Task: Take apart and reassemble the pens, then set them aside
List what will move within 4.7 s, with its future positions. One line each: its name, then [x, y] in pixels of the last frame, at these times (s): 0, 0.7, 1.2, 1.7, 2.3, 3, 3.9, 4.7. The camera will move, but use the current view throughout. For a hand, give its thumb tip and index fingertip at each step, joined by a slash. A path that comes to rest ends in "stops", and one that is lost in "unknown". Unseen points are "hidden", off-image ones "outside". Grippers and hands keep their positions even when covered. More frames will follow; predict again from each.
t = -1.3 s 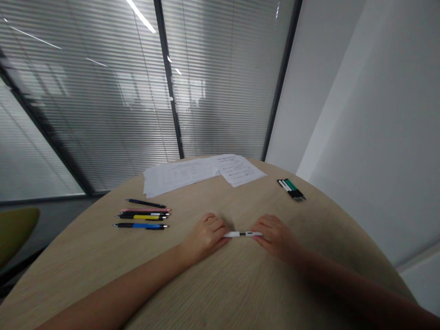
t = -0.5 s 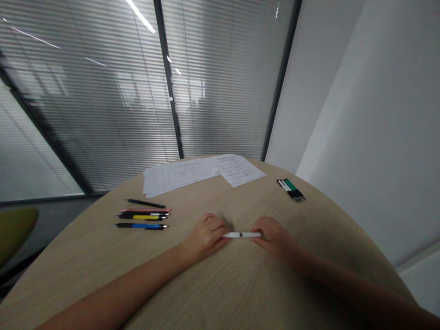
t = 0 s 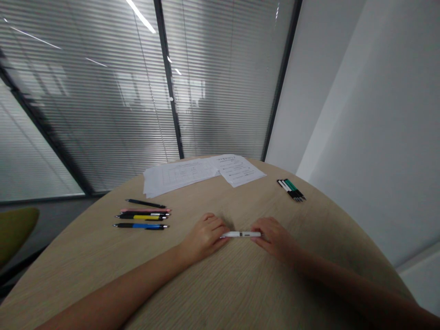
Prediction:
white pen: [241, 235] [241, 234] [241, 234] [242, 235] [242, 234] [241, 234] [241, 235] [244, 245]
right hand: [254, 237]/[253, 237] [253, 240]/[248, 230] [252, 239]/[250, 232] [252, 240]/[251, 234] [251, 238]/[251, 237] [252, 234]/[255, 237] [252, 235]/[255, 241] [251, 254]/[250, 249]

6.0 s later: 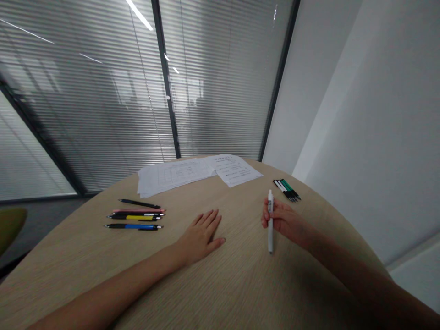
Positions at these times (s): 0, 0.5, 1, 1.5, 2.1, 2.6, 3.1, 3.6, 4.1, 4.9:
white pen: [271, 223] [284, 226] [282, 226] [283, 225] [284, 225] [284, 223] [290, 209] [278, 204] [277, 201] [281, 205]
right hand: [269, 216]/[266, 205] [285, 195]/[292, 211] [288, 187]/[289, 209] [286, 191]/[292, 209] [288, 193]/[294, 210] [289, 192]/[293, 210] [283, 206]/[276, 200] [278, 205]/[277, 202] [278, 199]/[276, 199] [296, 214]/[297, 215]

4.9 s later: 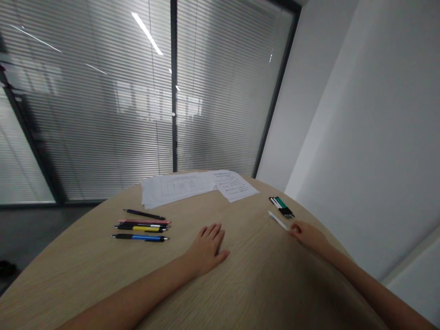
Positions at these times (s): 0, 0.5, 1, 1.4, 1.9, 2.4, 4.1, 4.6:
white pen: [278, 221] [281, 220] [274, 210] [275, 208] stops
black pen: [145, 214] [145, 214] [145, 214] [145, 214] [145, 214] [145, 214] hidden [182, 197]
right hand: [292, 230]/[293, 232] [291, 232]/[295, 237] [278, 218]/[282, 222] [278, 214]/[282, 216] [280, 214]/[284, 216] [281, 214]/[286, 217] [245, 256]/[237, 238] [245, 256]/[237, 237]

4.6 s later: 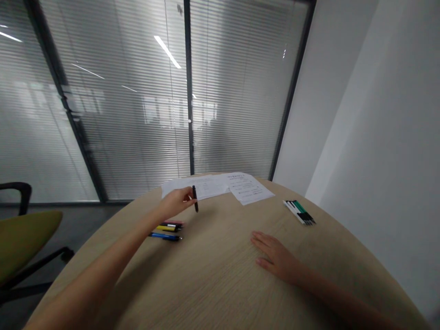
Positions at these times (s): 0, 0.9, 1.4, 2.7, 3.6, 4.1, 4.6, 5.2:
black pen: [195, 198] [237, 233] [238, 241] [255, 248] [253, 247] stops
left hand: [195, 201]/[194, 200] [237, 233]/[234, 235] [241, 239]/[237, 240] [243, 257]/[246, 255] [243, 245]/[238, 254] [242, 245]/[239, 248] stops
right hand: [257, 261]/[250, 241] [264, 240]/[267, 253] [260, 248]/[260, 264] [269, 234]/[275, 244] [274, 234]/[268, 232] [272, 235]/[269, 232] [269, 236]/[267, 231] [269, 234]/[266, 237]

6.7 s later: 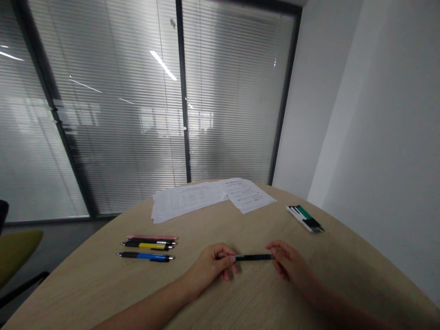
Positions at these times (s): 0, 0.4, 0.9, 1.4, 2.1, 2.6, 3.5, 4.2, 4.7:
black pen: [250, 258] [249, 254] [249, 255] [249, 252] [248, 243] [246, 240] [247, 250] [252, 264] [250, 264]
small silver pen tip: hidden hidden hidden [272, 249] [283, 235] [284, 241] [286, 249] [271, 255] [268, 259]
left hand: [239, 258]/[236, 261] [239, 256]/[236, 260] [240, 256]/[237, 259] [240, 254]/[236, 258] [236, 246]/[232, 251] [234, 244]/[230, 250] [234, 251]/[233, 257] [236, 268]/[240, 267] [237, 270]/[241, 266]
right hand: [270, 248]/[267, 252] [272, 245]/[265, 241] [271, 249]/[265, 243] [273, 247]/[270, 245] [283, 238]/[281, 234] [285, 246]/[285, 246] [291, 251]/[287, 251] [274, 257]/[271, 256] [271, 263]/[269, 259]

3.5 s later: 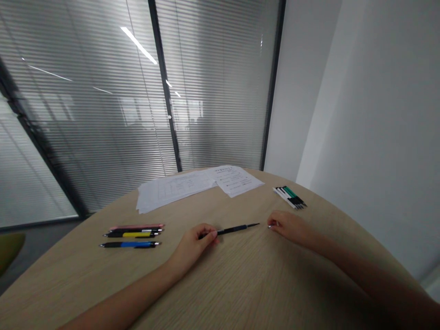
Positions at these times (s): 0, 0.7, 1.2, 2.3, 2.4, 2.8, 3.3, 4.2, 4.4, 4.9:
black pen: [231, 230] [236, 242] [234, 242] stops
small silver pen tip: [269, 226] [254, 233] [252, 237] [245, 266] [245, 266] [251, 237] [267, 223] [266, 225] hidden hidden
left hand: [217, 232]/[218, 238] [220, 247]/[224, 247] [221, 249]/[225, 245] [239, 266]/[236, 276] [238, 267]/[236, 276] [227, 251]/[229, 259] [198, 224]/[201, 228] [205, 228]/[204, 229] [205, 226]/[203, 229] [220, 244]/[218, 241]
right hand: [274, 227]/[270, 228] [257, 234]/[254, 234] [254, 239]/[252, 236] [245, 265]/[242, 269] [245, 264]/[242, 268] [254, 239]/[251, 242] [271, 219]/[268, 222] [273, 221]/[260, 219] [265, 229]/[257, 229] [258, 236]/[258, 239]

